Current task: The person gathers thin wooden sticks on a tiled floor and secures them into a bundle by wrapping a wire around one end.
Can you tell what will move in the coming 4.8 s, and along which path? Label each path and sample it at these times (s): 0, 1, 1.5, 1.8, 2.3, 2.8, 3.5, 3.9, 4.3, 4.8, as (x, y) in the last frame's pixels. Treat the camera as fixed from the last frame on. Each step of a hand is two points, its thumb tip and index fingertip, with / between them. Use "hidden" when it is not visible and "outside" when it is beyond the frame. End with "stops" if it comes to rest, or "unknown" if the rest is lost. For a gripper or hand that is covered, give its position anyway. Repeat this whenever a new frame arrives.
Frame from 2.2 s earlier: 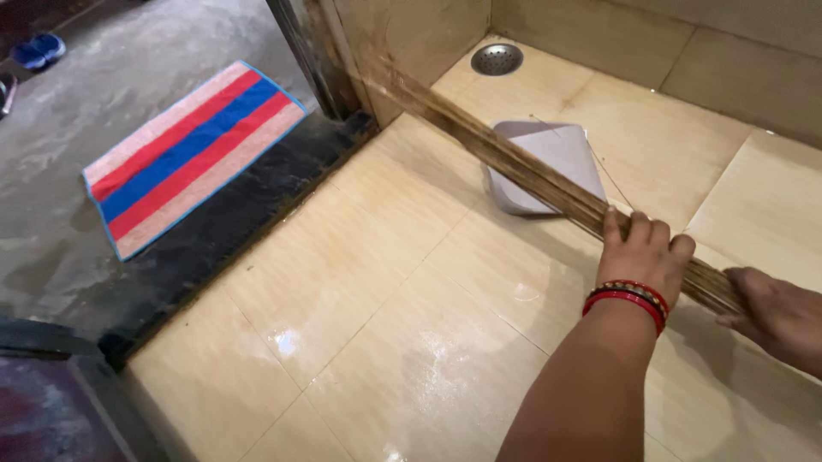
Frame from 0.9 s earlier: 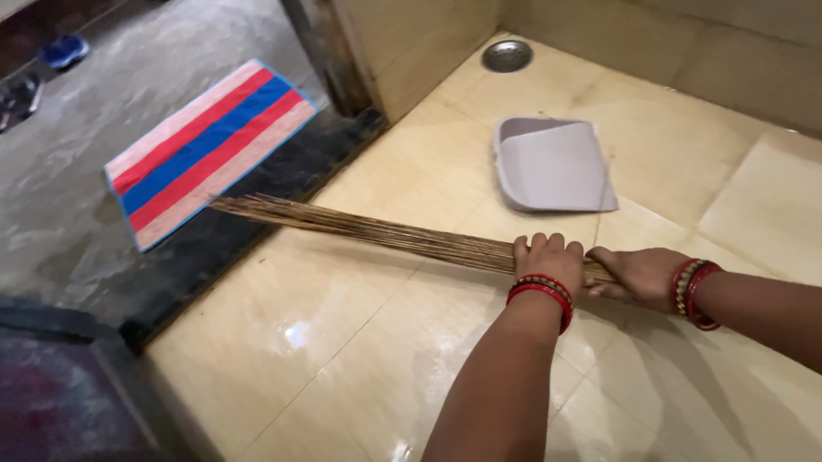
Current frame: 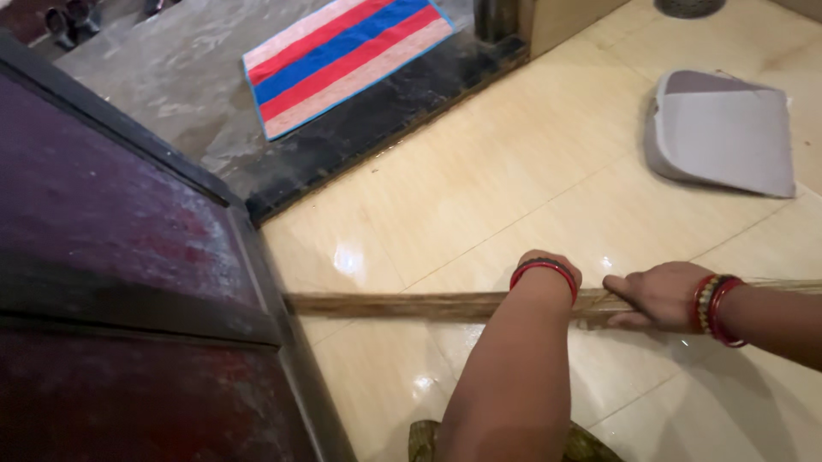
bundle of thin wooden sticks: (456, 305) (518, 236) (418, 261) (421, 252) (454, 215) (488, 229) (407, 269) (453, 220) (513, 214) (523, 205)
left hand: (554, 296)/(554, 288) (632, 266)/(636, 247) (514, 253)/(508, 239) (532, 250)/(502, 229) (585, 252)/(531, 211) (561, 225)/(498, 235) (477, 254)/(425, 271) (538, 229)/(526, 222) (605, 233)/(584, 226) (624, 228)/(591, 211)
right hand: (609, 323)/(622, 297) (677, 293)/(693, 267) (545, 274)/(560, 254) (550, 271)/(567, 253) (590, 252)/(619, 237) (650, 273)/(675, 255) (538, 291)/(557, 271) (583, 256)/(613, 239) (665, 262)/(700, 253) (677, 257)/(713, 246)

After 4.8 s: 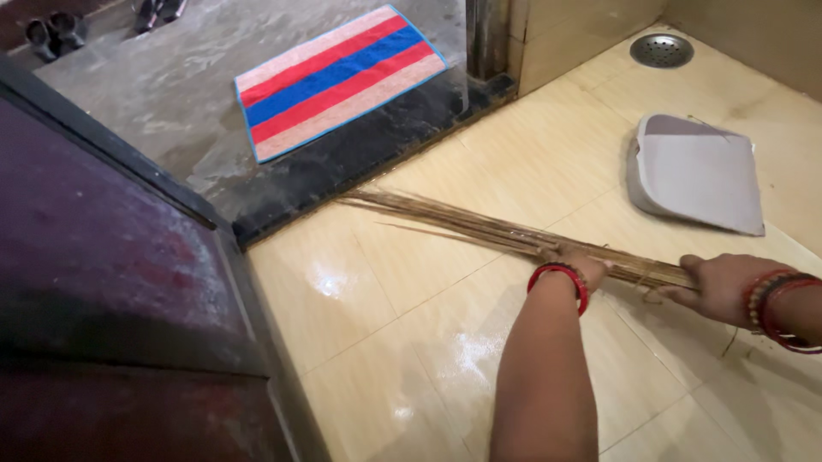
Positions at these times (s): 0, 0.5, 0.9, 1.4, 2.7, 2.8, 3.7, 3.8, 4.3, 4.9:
bundle of thin wooden sticks: (514, 237) (554, 234) (460, 283) (433, 268) (428, 277) (430, 274) (526, 277) (509, 291) (439, 288) (529, 268)
left hand: (612, 263)/(578, 245) (658, 259)/(584, 244) (548, 266)/(488, 276) (517, 272)/(462, 263) (522, 277)/(465, 278) (533, 278)/(477, 275) (677, 367)/(669, 308) (665, 359)/(648, 313) (586, 331)/(559, 309) (637, 307)/(630, 291)
right hand: (664, 294)/(697, 283) (726, 315)/(741, 301) (634, 317)/(636, 284) (571, 311)/(597, 294) (574, 329)/(593, 313) (577, 325)/(593, 306) (699, 352)/(703, 327) (691, 363)/(691, 336) (581, 345)/(590, 324) (683, 337)/(696, 318)

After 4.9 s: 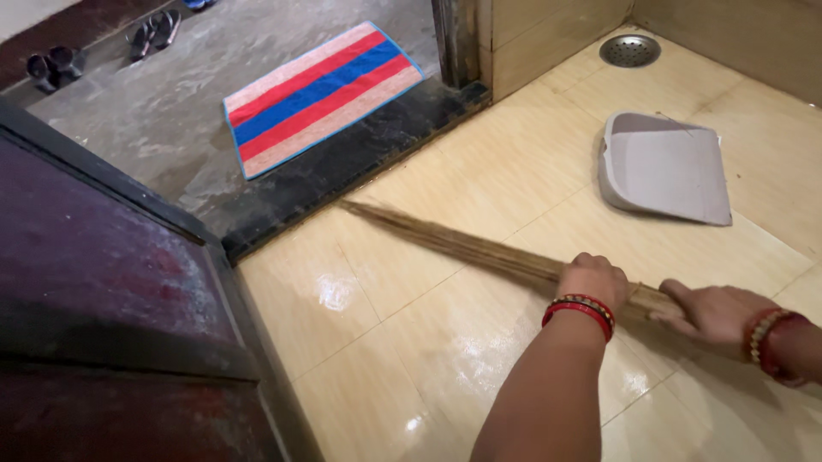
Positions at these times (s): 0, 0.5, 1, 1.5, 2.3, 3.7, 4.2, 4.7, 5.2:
bundle of thin wooden sticks: (507, 261) (420, 350) (445, 289) (451, 286) (464, 312) (483, 391) (482, 369) (520, 306) (579, 239)
left hand: (609, 292)/(603, 277) (519, 336)/(516, 334) (545, 321)/(536, 291) (563, 297)/(559, 284) (568, 348)/(563, 337) outside/(637, 427) (628, 390)/(631, 381) (657, 353)/(654, 348) (679, 322)/(683, 297)
right hand: (654, 317)/(667, 300) (568, 362)/(579, 342) (582, 325)/(598, 307) (613, 334)/(591, 289) (613, 368)/(597, 318) outside/(665, 426) (685, 437)/(661, 391) (689, 388)/(683, 355) (706, 338)/(706, 298)

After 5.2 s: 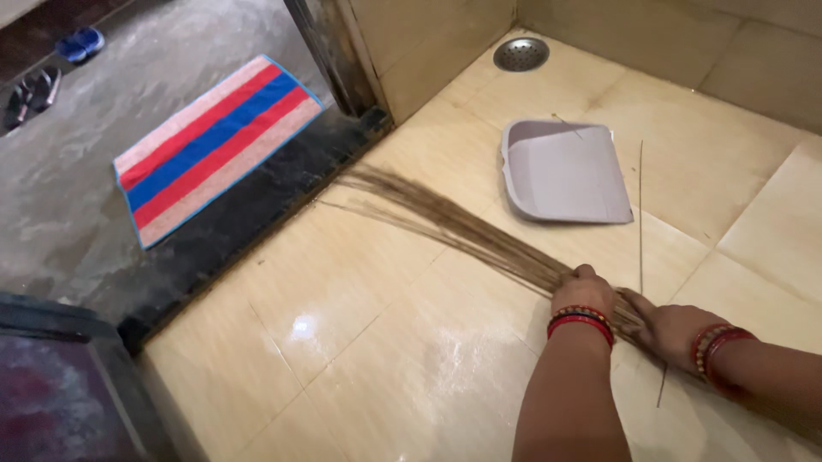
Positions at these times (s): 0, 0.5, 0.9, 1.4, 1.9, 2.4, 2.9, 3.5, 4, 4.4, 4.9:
bundle of thin wooden sticks: (501, 248) (570, 218) (578, 217) (463, 283) (510, 253) (595, 204) (523, 282) (524, 290) (546, 265) (581, 225) (551, 253)
grey plastic dustpan: (564, 172) (590, 142) stops
left hand: (603, 318)/(604, 291) (649, 315)/(656, 267) (669, 291)/(668, 266) (572, 359)/(543, 309) (616, 356)/(597, 287) (690, 358)/(671, 275) (679, 402)/(625, 335) (649, 411)/(631, 344) (666, 376)/(647, 307) (718, 357)/(692, 271) (677, 352)/(676, 310)
right hand: (628, 330)/(625, 289) (668, 309)/(683, 274) (692, 329)/(708, 287) (597, 360)/(593, 316) (641, 335)/(641, 298) (687, 285)/(693, 263) (677, 387)/(677, 343) (674, 389)/(665, 339) (680, 359)/(677, 314) (692, 316)/(683, 262) (686, 347)/(678, 301)

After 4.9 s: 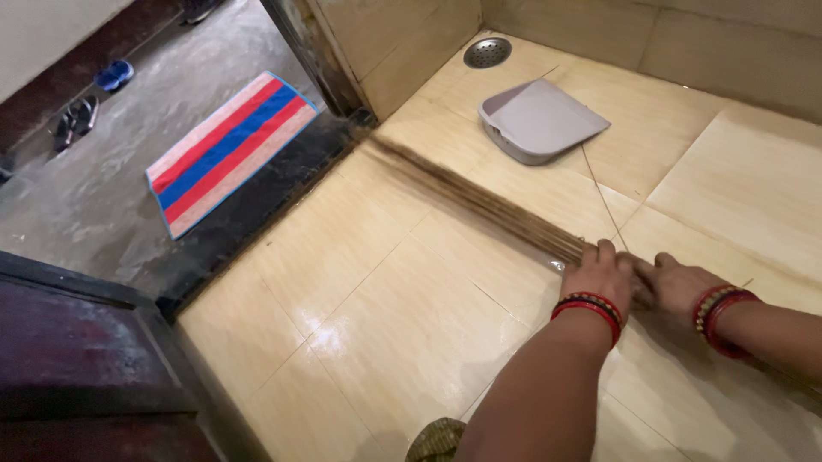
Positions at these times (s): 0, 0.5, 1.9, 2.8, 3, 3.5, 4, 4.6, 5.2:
bundle of thin wooden sticks: (514, 221) (487, 266) (497, 246) (495, 220) (470, 263) (482, 260) (510, 206) (488, 224) (463, 273)
thin wire-like strand: (602, 199) (602, 199) (577, 184) (560, 179) (549, 197) (554, 193) (571, 171) (551, 170) (543, 187)
left hand: (619, 293)/(619, 259) (593, 304)/(591, 291) (606, 269)/(600, 252) (582, 248)/(594, 222) (574, 275)/(578, 266) (577, 285)/(581, 267) (599, 266)/(601, 225) (586, 247)/(586, 238) (575, 280)/(581, 273)
right hand: (631, 291)/(627, 255) (624, 339)/(630, 319) (643, 287)/(641, 261) (633, 268)/(642, 252) (624, 301)/(624, 284) (637, 301)/(627, 279) (641, 256)/(644, 235) (618, 272)/(629, 258) (619, 306)/(616, 290)

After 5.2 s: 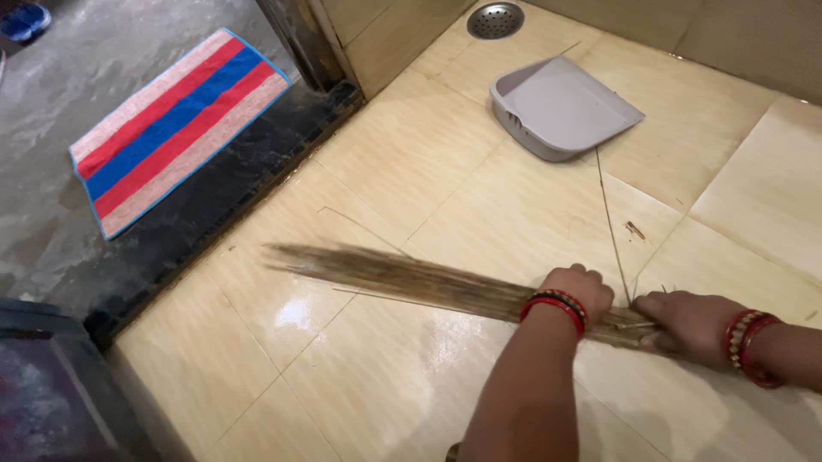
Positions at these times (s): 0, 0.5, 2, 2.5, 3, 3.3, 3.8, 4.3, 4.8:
bundle of thin wooden sticks: (462, 293) (510, 206) (522, 207) (494, 235) (450, 302) (449, 290) (488, 217) (424, 268) (411, 297)
thin wire-like strand: (610, 227) (615, 193) (617, 198) (617, 211) (604, 233) (600, 227) (608, 202) (580, 222) (571, 232)
left hand: (593, 307)/(598, 298) (622, 272)/(625, 232) (634, 290)/(641, 243) (604, 290)/(612, 250) (572, 325)/(579, 313) (562, 317)/(572, 297) (573, 288)/(581, 241) (544, 267)/(471, 280) (515, 310)/(458, 307)
right hand: (647, 343)/(640, 320) (657, 268)/(667, 250) (672, 267)/(678, 252) (668, 294)/(668, 275) (640, 349)/(635, 330) (630, 335)/(627, 312) (633, 268)/(638, 256) (601, 318)/(600, 303) (565, 354)/(567, 333)

